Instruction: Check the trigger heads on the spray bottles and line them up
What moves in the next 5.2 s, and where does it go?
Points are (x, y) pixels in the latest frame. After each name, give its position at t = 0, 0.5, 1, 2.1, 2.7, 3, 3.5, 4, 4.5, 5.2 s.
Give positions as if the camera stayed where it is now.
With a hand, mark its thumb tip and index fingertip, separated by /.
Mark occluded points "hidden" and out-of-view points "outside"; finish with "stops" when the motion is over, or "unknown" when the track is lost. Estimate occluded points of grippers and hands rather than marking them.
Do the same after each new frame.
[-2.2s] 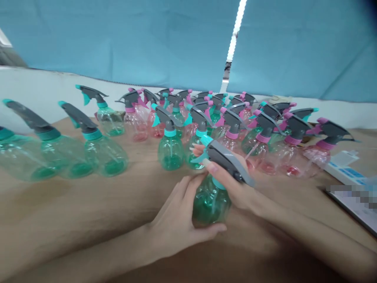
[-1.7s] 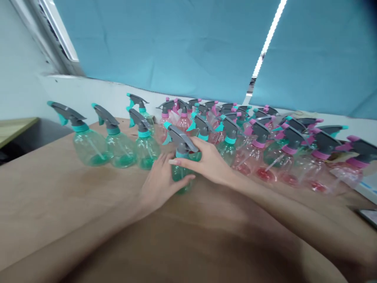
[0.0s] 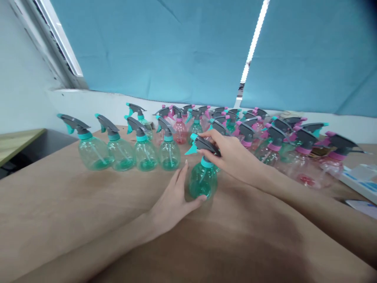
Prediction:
green spray bottle with grey and teal trigger: (204, 171) (235, 188) (248, 191) (257, 181) (258, 183) stops
left hand: (205, 196)/(192, 161) (253, 219)/(238, 174) (264, 225)/(249, 174) (228, 204)/(228, 184) (227, 201)/(226, 183) stops
right hand: (203, 151)/(199, 138) (253, 198)/(244, 153) (244, 169)/(240, 163) (254, 154)/(259, 163) (251, 159)/(244, 155) (251, 158)/(242, 156) (253, 157)/(243, 155) (253, 158)/(243, 154) (252, 157)/(241, 155) (253, 161)/(243, 162)

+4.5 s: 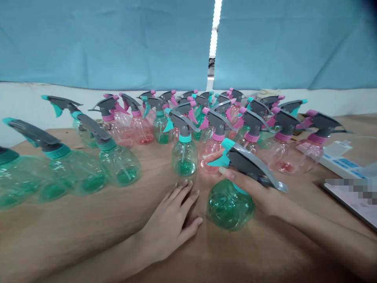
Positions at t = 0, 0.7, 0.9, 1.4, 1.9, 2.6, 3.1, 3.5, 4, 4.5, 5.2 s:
right hand: (221, 169)/(208, 164) (224, 172)/(213, 172) (227, 173)/(223, 177) (224, 172)/(215, 166) (224, 172)/(210, 167) (222, 175)/(212, 165) (223, 175)/(214, 164) (224, 176)/(222, 174) (229, 173)/(225, 182) (223, 177)/(210, 162) (224, 179)/(220, 176)

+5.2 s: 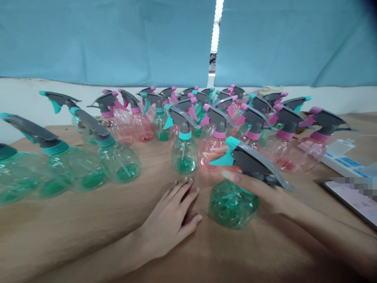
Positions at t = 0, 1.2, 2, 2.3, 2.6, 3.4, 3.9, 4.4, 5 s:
green spray bottle with grey and teal trigger: (238, 192) (237, 192) (238, 191) (239, 192) (238, 192) (239, 192) (238, 192) (239, 192) (232, 200)
right hand: (224, 177)/(220, 174) (221, 174)/(211, 166) (228, 174)/(224, 178) (227, 173)/(219, 172) (223, 173)/(214, 171) (224, 175)/(221, 177) (224, 173)/(223, 175) (225, 169)/(221, 172) (211, 179)/(209, 166)

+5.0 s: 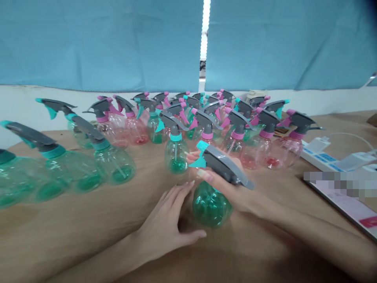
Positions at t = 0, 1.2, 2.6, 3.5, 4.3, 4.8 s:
green spray bottle with grey and teal trigger: (214, 193) (145, 160) (145, 152) stops
green spray bottle with grey and teal trigger: (176, 147) (176, 147) (174, 149) (216, 192) (226, 184) (228, 184)
left hand: (201, 229)/(196, 184) (131, 219)/(137, 199) (140, 209)/(146, 194) (231, 220)/(207, 169) (205, 220)/(203, 181) (202, 218)/(203, 181)
right hand: (195, 175)/(194, 165) (128, 164)/(144, 150) (165, 153)/(179, 142) (197, 184)/(198, 160) (214, 163)/(210, 163) (223, 165)/(217, 171)

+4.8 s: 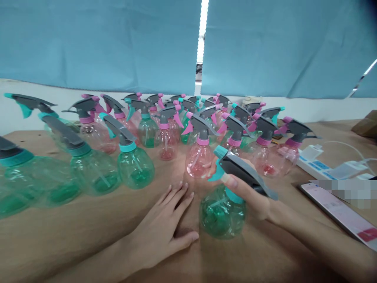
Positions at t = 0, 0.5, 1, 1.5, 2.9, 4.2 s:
right hand: (222, 179)/(214, 184) (210, 179)/(203, 175) (211, 180)/(200, 172) (208, 180)/(197, 166) (214, 182)/(215, 184) (213, 192)/(220, 200)

